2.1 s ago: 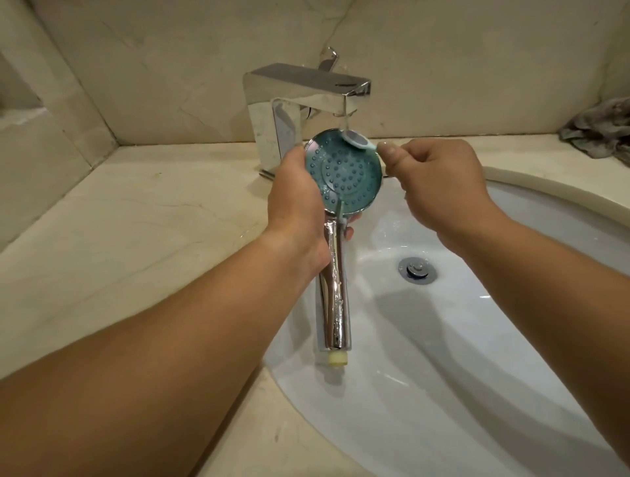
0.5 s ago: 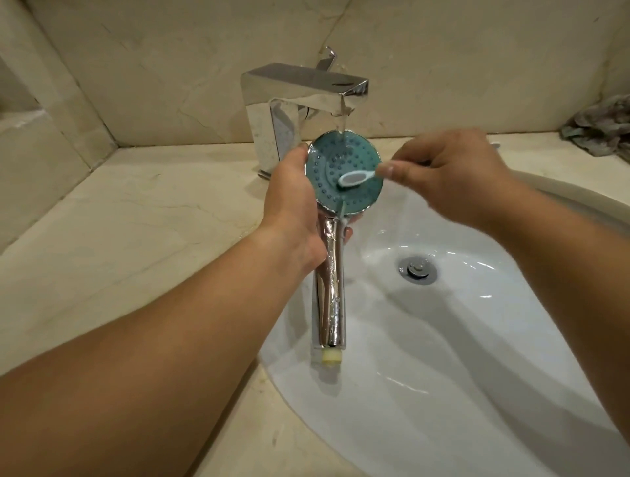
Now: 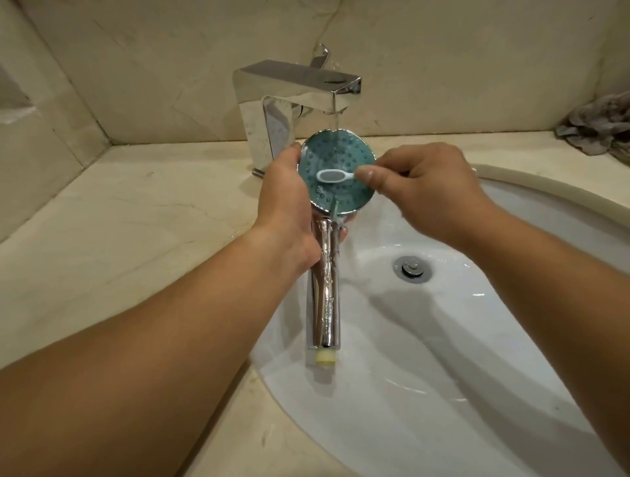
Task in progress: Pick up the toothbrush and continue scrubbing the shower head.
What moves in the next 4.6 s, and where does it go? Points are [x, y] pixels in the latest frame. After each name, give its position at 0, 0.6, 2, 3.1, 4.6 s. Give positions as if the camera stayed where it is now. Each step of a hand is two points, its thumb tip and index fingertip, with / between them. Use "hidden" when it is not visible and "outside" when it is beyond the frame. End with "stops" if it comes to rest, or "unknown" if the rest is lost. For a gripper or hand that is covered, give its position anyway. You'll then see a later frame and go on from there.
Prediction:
toothbrush with green bristles: [350, 176] [363, 144] [356, 185] [365, 143] [364, 185]
left hand: [303, 149]/[350, 168] [304, 146]/[347, 169] [294, 150]/[343, 165] [298, 147]/[346, 165] [289, 145]/[335, 161]
right hand: [358, 162]/[366, 186] [369, 136]/[376, 165] [368, 168]/[374, 196] [369, 138]/[382, 176] [369, 179]/[378, 203]

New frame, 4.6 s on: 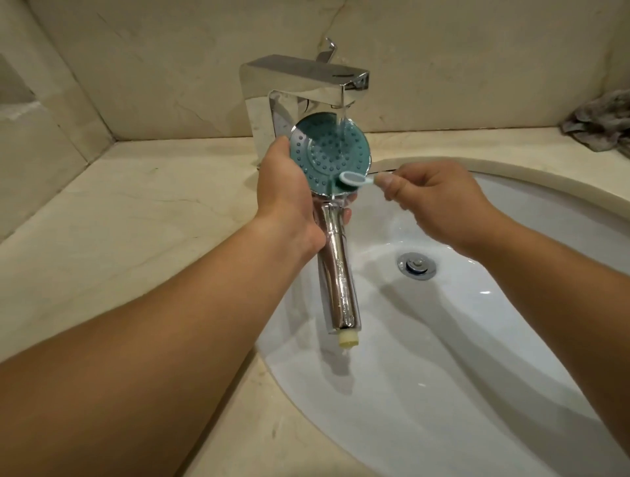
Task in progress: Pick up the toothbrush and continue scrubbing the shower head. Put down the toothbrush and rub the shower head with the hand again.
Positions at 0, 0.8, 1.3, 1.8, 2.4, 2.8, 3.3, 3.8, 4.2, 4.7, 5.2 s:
chrome shower head with teal face: [331, 187] [339, 198] [340, 203] [341, 200] [345, 198] [344, 196] [340, 193] [343, 196] [344, 193] [341, 190] [347, 191]
toothbrush with green bristles: [370, 180] [347, 173] [359, 183] [346, 178] [363, 141] [394, 137] [401, 155] [382, 164] [393, 143] [437, 234] [452, 286]
left hand: [295, 140]/[341, 156] [311, 142]/[357, 160] [314, 138]/[355, 158] [319, 138]/[358, 161] [322, 139]/[360, 163] [316, 143]/[354, 163] [309, 141]/[351, 160] [313, 137]/[353, 159] [311, 140]/[354, 161] [297, 131]/[338, 161] [300, 141]/[331, 155]
right hand: [375, 174]/[384, 198] [352, 153]/[364, 174] [364, 163]/[373, 174] [353, 158]/[363, 168] [367, 129]/[374, 151] [399, 128]/[415, 156] [406, 144]/[417, 168] [385, 153]/[398, 175] [394, 136]/[405, 166] [442, 236]/[452, 252] [424, 203]/[451, 227]

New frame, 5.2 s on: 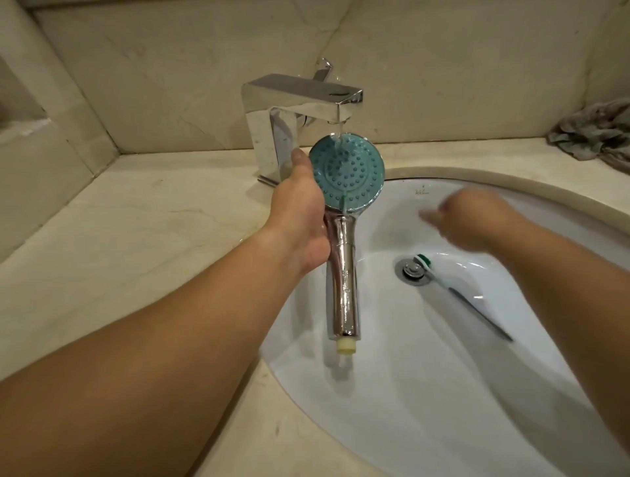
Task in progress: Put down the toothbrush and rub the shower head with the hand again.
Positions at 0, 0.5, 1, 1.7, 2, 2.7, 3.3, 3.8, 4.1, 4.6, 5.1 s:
chrome shower head with teal face: [345, 201] [345, 203] [344, 200] [340, 196] [338, 205] [330, 202] [338, 205] [337, 200] [341, 198] [362, 205] [346, 194]
left hand: [299, 154]/[329, 166] [303, 154]/[346, 163] [305, 152]/[347, 155] [305, 152]/[349, 158] [303, 154]/[342, 156] [295, 140]/[330, 148] [309, 150]/[349, 152] [295, 143]/[334, 147] [323, 144]/[330, 141] [329, 156]/[317, 155] [314, 154]/[341, 162]
right hand: [418, 211]/[445, 234] [317, 166]/[358, 148] [372, 142]/[353, 156] [337, 212]/[347, 154] [305, 171]/[351, 150] [334, 200]/[335, 145] [324, 133]/[341, 151] [313, 171]/[341, 146] [386, 119]/[350, 148] [376, 163]/[338, 204] [344, 160]/[359, 171]

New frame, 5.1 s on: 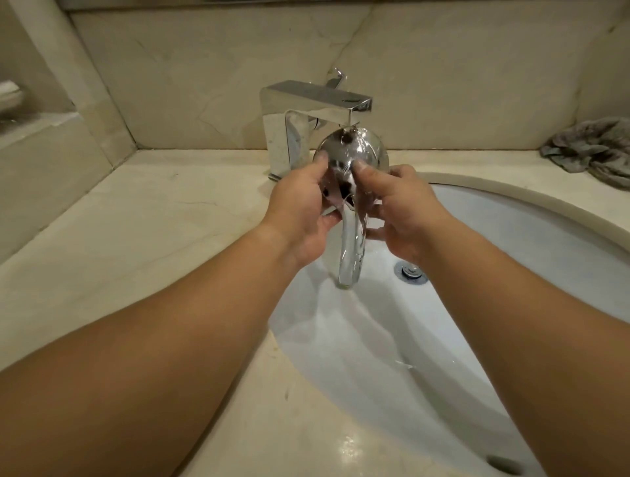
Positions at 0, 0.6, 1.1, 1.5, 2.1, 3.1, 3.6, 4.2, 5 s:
chrome shower head with teal face: [352, 193] [336, 194] [355, 192] [359, 191] [336, 195] [345, 201] [351, 200] [380, 208] [388, 206]
left hand: [325, 155]/[349, 163] [295, 166]/[311, 174] [316, 167]/[341, 171] [309, 171]/[331, 180] [306, 153]/[330, 169] [338, 166]/[346, 171] [330, 172]/[336, 168] [371, 177]/[369, 173] [379, 224]/[371, 231]
right hand: [352, 161]/[365, 173] [369, 163]/[346, 173] [388, 164]/[370, 167] [392, 156]/[372, 168] [366, 160]/[343, 175] [390, 178]/[384, 187] [370, 181]/[362, 184] [409, 190]/[385, 179] [393, 119]/[369, 111]

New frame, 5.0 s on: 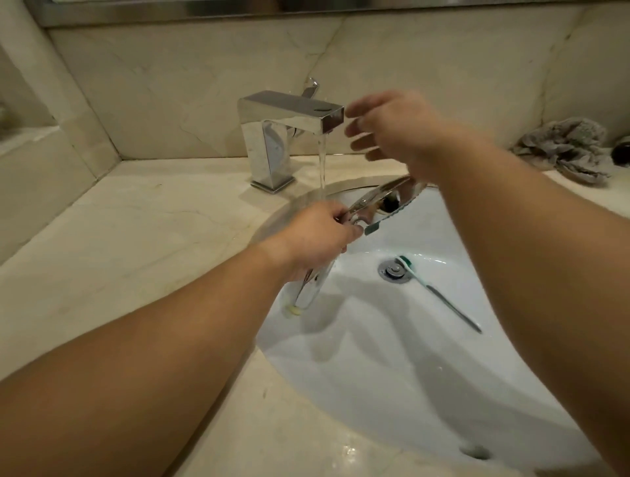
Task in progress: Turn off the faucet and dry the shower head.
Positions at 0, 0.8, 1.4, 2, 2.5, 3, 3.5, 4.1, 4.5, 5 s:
chrome shower head with teal face: [366, 209] [374, 222] [381, 225] [380, 223] [417, 205] [434, 210] [434, 218] [434, 229] [475, 169] [442, 192]
toothbrush with green bristles: [436, 292] [436, 292] [436, 292] [427, 280] [507, 199] [556, 160] [539, 205] [523, 213] [624, 158] [549, 177]
left hand: [358, 227]/[351, 234] [365, 230]/[360, 231] [368, 237]/[363, 236] [370, 234]/[364, 233] [401, 244]/[396, 219] [388, 259]/[398, 239] [387, 235]/[378, 225] [395, 230]/[390, 223] [410, 205]/[412, 170] [387, 215]/[388, 189]
right hand: [366, 126]/[344, 118] [329, 57]/[312, 80] [450, 163]/[440, 170] [445, 281]/[452, 288] [476, 149]/[464, 196] [494, 157]/[490, 197] [497, 212]/[487, 234] [492, 217]/[482, 245] [572, 151]/[539, 191] [516, 173]/[496, 214]

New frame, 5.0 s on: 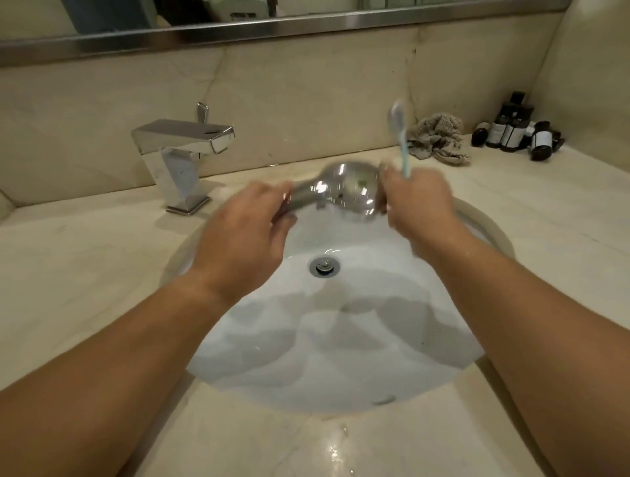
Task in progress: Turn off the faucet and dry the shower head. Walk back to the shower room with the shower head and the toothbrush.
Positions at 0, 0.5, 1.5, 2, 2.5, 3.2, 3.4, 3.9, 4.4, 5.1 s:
chrome shower head with teal face: [332, 190] [319, 213] [528, 187] outside hidden hidden hidden hidden hidden outside
toothbrush with green bristles: [406, 165] [384, 189] outside hidden hidden hidden hidden hidden hidden hidden
left hand: [289, 217]/[287, 194] [282, 231]/[287, 202] [484, 199]/[484, 202] outside unknown
right hand: [384, 165]/[380, 200] [369, 186]/[363, 218] outside unknown

